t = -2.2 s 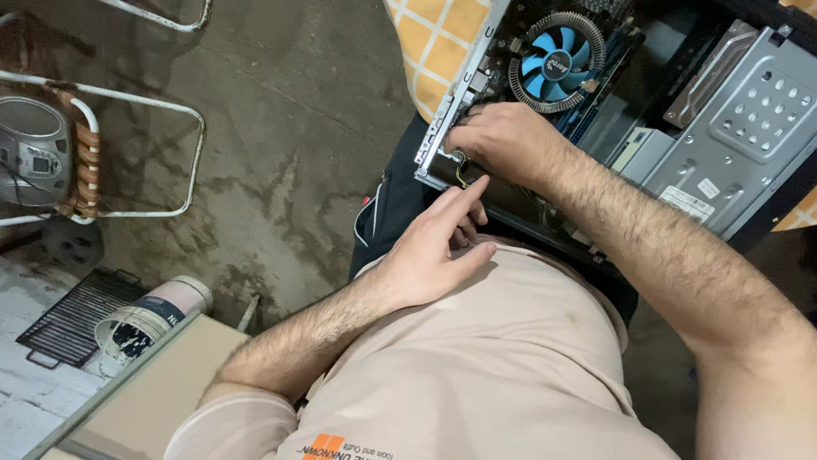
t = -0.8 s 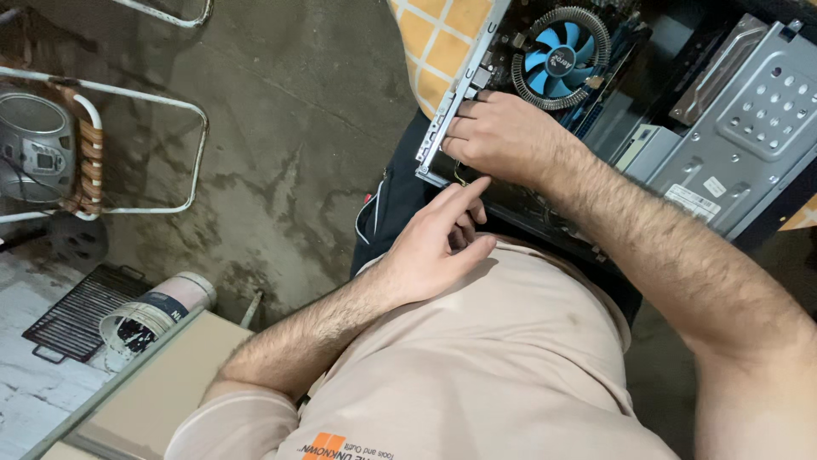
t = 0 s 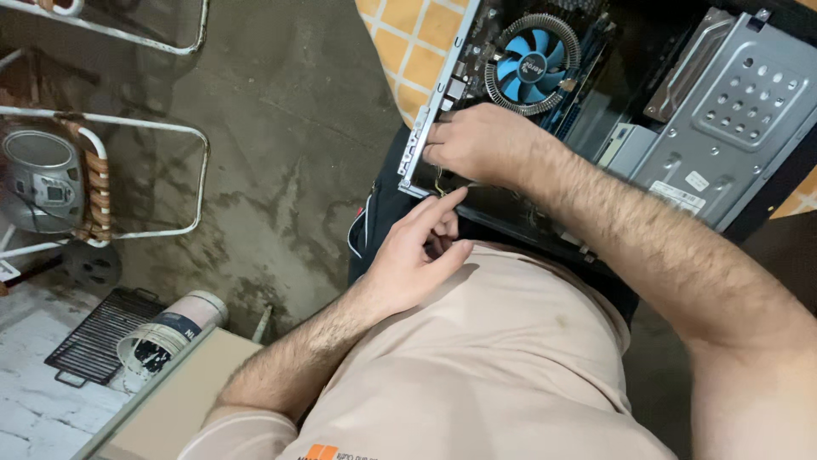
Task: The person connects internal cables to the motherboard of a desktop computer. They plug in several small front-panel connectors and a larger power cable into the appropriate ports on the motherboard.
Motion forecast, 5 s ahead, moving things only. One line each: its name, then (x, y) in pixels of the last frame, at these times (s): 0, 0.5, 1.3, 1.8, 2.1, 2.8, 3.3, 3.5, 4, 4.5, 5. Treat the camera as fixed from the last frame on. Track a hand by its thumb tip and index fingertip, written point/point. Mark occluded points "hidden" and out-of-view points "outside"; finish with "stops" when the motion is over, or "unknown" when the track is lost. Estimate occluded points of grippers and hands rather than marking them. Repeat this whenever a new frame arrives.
grey cable with yellow-green wires and black plug: (439, 183) (443, 172) (447, 168) (441, 160) (437, 160) (441, 156) (447, 155) (453, 165) (439, 171) (441, 167) (436, 177)
left hand: (463, 244)/(463, 189) (457, 233)/(462, 189) (463, 211)/(451, 153) (471, 214)/(442, 153) (481, 210)/(446, 158) (484, 202)/(452, 153) (486, 205)/(461, 150) (448, 203)/(437, 150) (418, 188)/(431, 136) (436, 173)/(443, 139) (420, 191)/(426, 177)
right hand: (434, 151)/(439, 155) (463, 139)/(463, 144) (490, 203)/(465, 171) (462, 187)/(466, 191) (459, 192)/(457, 192) (455, 201)/(468, 190) (471, 190)/(442, 173) (504, 180)/(482, 176) (449, 180)/(432, 163) (454, 173)/(444, 171) (501, 201)/(487, 196)

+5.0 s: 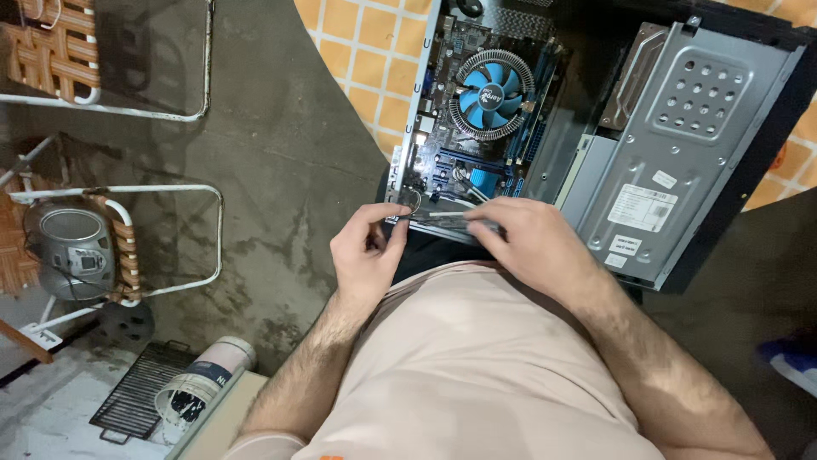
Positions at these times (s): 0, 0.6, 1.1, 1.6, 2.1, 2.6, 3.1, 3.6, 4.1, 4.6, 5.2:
front-panel wire bundle with small black connectors: (475, 192) (475, 192) (475, 192) (475, 192) (475, 192) (475, 192) (475, 192) (475, 192) (475, 192) (505, 194) (474, 226)
left hand: (401, 223)/(403, 211) (422, 237)/(417, 244) (420, 239)/(420, 237) (418, 231)/(419, 208) (407, 226)/(404, 201) (417, 228)/(412, 218) (410, 227)/(403, 219) (407, 226)/(395, 219) (404, 225)/(405, 217) (411, 224)/(415, 214) (477, 243)/(484, 232)
right hand: (476, 223)/(464, 220) (449, 233)/(438, 223) (466, 228)/(465, 226) (463, 257)/(446, 227) (466, 226)/(449, 210) (446, 236)/(426, 219) (482, 225)/(472, 219) (451, 251)/(452, 229) (482, 205)/(477, 175) (518, 196)/(504, 186) (488, 235)/(483, 222)

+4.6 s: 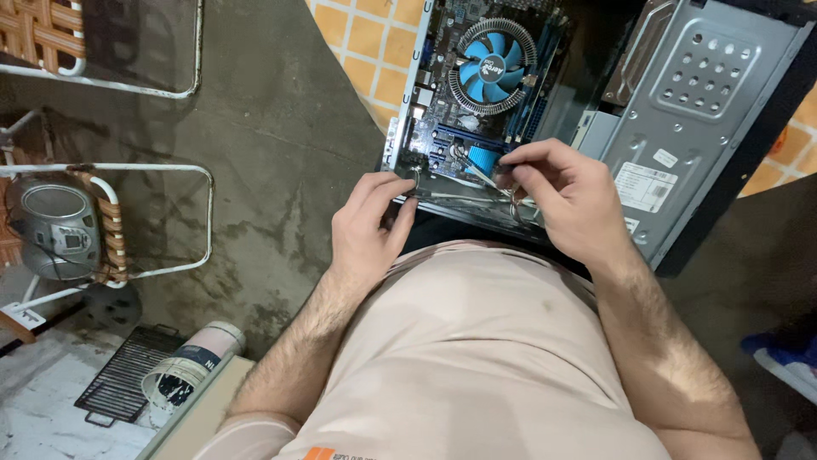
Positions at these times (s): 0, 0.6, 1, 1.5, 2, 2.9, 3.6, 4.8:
front-panel wire bundle with small black connectors: (504, 171) (473, 206) (469, 208) (510, 166) (520, 193) (563, 252) (500, 190) (550, 162)
left hand: (407, 197)/(412, 185) (475, 215)/(483, 203) (462, 214)/(476, 199) (441, 199)/(446, 185) (442, 210)/(446, 200) (475, 165)/(458, 122) (490, 199)/(499, 177) (462, 163)/(478, 146)
right hand: (518, 170)/(504, 158) (486, 210)/(481, 196) (486, 211)/(478, 198) (519, 181)/(512, 162) (530, 203)/(524, 189) (567, 257)/(565, 247) (508, 198)/(507, 182) (553, 172)/(551, 149)

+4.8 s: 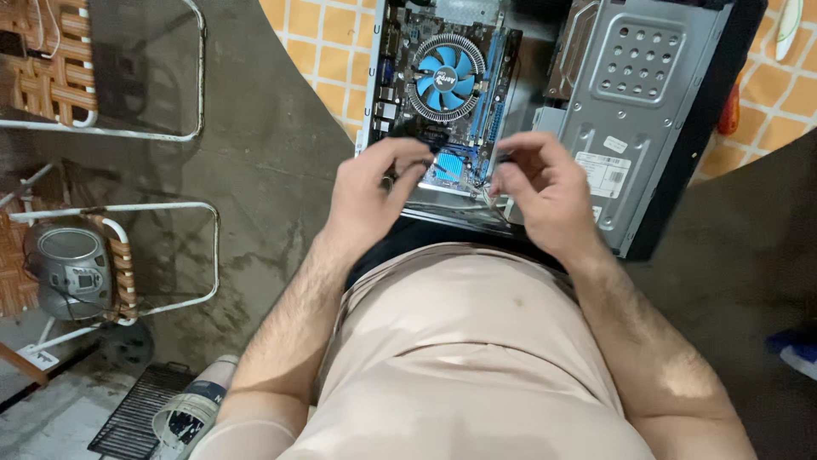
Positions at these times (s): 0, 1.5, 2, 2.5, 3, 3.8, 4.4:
front-panel wire bundle with small black connectors: (503, 160) (500, 230) (467, 244) (413, 208) (414, 211) (439, 252) (448, 256)
left hand: (420, 167)/(431, 149) (458, 235)/(440, 206) (465, 250)/(462, 239) (418, 218)/(422, 219) (418, 221)/(419, 222) (439, 257)/(441, 252) (444, 259)/(450, 259)
right hand: (501, 166)/(498, 146) (490, 225)/(484, 217) (481, 246)/(473, 237) (521, 216)/(511, 214) (512, 179)/(498, 178) (454, 255)/(446, 254) (452, 252)/(449, 251)

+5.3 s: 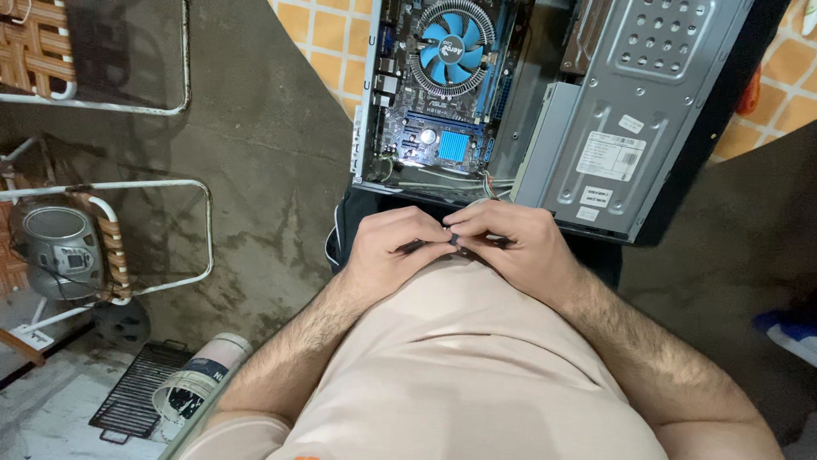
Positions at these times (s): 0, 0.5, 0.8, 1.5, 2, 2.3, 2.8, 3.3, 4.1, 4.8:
front-panel wire bundle with small black connectors: (454, 239) (454, 239) (454, 241) (453, 238) (448, 238) (444, 225) stops
left hand: (454, 243)/(455, 239) (458, 244)/(453, 244) (458, 246)/(452, 243) (459, 242)/(450, 238) (450, 241)/(451, 238) (443, 227)/(445, 222) (439, 220)/(445, 215) (440, 221)/(441, 214) (442, 224)/(440, 214) (434, 223)/(437, 218)
right hand: (456, 235)/(454, 231) (456, 236)/(450, 234) (457, 240)/(451, 235) (458, 233)/(446, 235) (454, 234)/(443, 225) (447, 225)/(438, 221) (449, 214)/(438, 211) (446, 220)/(437, 218) (447, 217)/(437, 218) (444, 223)/(444, 224)

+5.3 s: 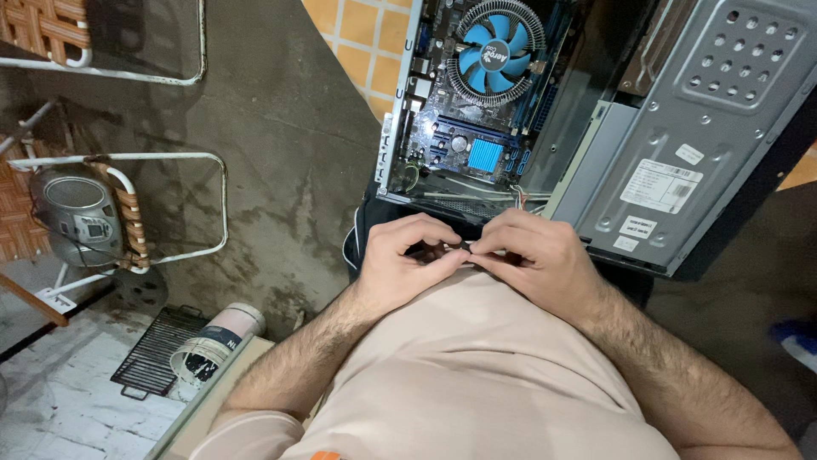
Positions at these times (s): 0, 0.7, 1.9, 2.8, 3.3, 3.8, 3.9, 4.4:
front-panel wire bundle with small black connectors: (466, 247) (467, 248) (470, 238) (468, 235) (471, 240) (465, 226) (464, 220) (462, 218)
left hand: (464, 250)/(458, 240) (463, 251)/(467, 239) (468, 239)/(477, 236) (463, 245)/(471, 236) (472, 246)/(479, 230) (468, 234)/(473, 229) (463, 228)/(470, 224) (459, 223)/(462, 214)
right hand: (471, 251)/(471, 254) (477, 252)/(474, 260) (476, 244)/(480, 247) (476, 234)/(478, 237) (477, 245)/(484, 253) (474, 231)/(473, 234) (472, 223)/(467, 224) (471, 220)/(460, 214)

